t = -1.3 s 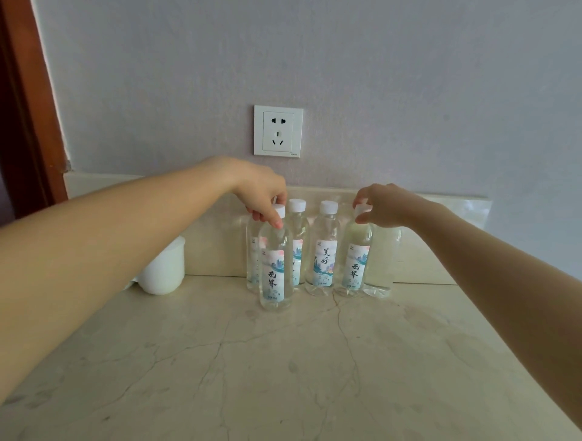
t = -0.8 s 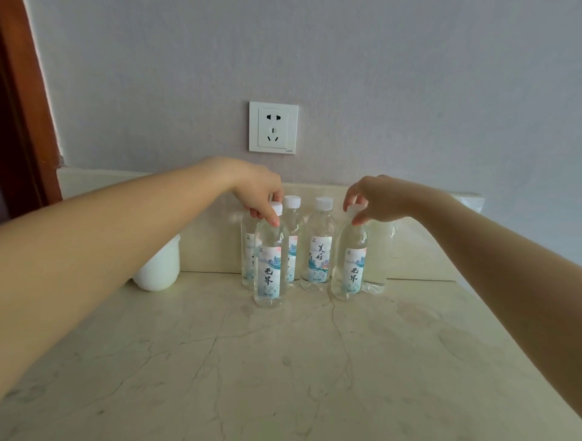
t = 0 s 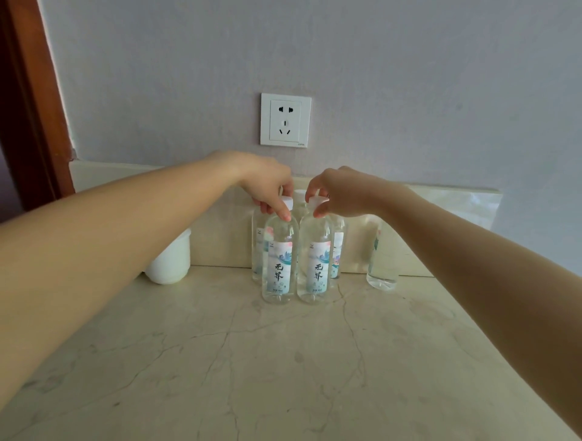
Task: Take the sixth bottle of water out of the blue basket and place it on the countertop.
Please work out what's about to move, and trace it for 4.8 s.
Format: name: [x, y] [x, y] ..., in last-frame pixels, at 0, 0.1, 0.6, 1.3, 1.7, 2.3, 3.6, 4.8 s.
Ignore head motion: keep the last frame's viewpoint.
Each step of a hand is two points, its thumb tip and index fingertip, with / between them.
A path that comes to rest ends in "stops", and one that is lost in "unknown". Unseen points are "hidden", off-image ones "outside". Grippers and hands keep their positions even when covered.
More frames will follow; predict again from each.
clear water bottle with white cap: [387, 247] [387, 247] [387, 247] [387, 247] [387, 247] [377, 261] [299, 270] [302, 269]
left hand: [292, 219]/[281, 211] [292, 221]/[281, 212] [285, 219]/[287, 205] [300, 203]/[298, 182] [311, 202]/[309, 192] [338, 214]/[342, 190] [305, 236]/[290, 168] [292, 289]/[251, 218]
right hand: [312, 215]/[305, 198] [314, 216]/[307, 200] [313, 220]/[306, 198] [328, 190]/[341, 183] [381, 209]/[391, 198] [382, 223]/[369, 210] [303, 234]/[291, 202] [306, 302]/[322, 243]

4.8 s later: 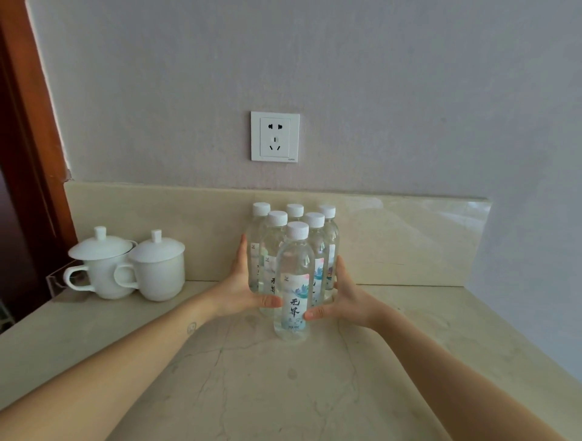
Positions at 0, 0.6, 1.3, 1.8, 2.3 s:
left hand: [285, 304]/[245, 232] [287, 305]/[246, 232] [267, 242]/[257, 247] [265, 244]/[247, 243] [272, 253]/[239, 231]
right hand: [299, 317]/[315, 256] [302, 318]/[320, 255] [333, 251]/[338, 256] [333, 256]/[338, 262] [340, 265]/[355, 252]

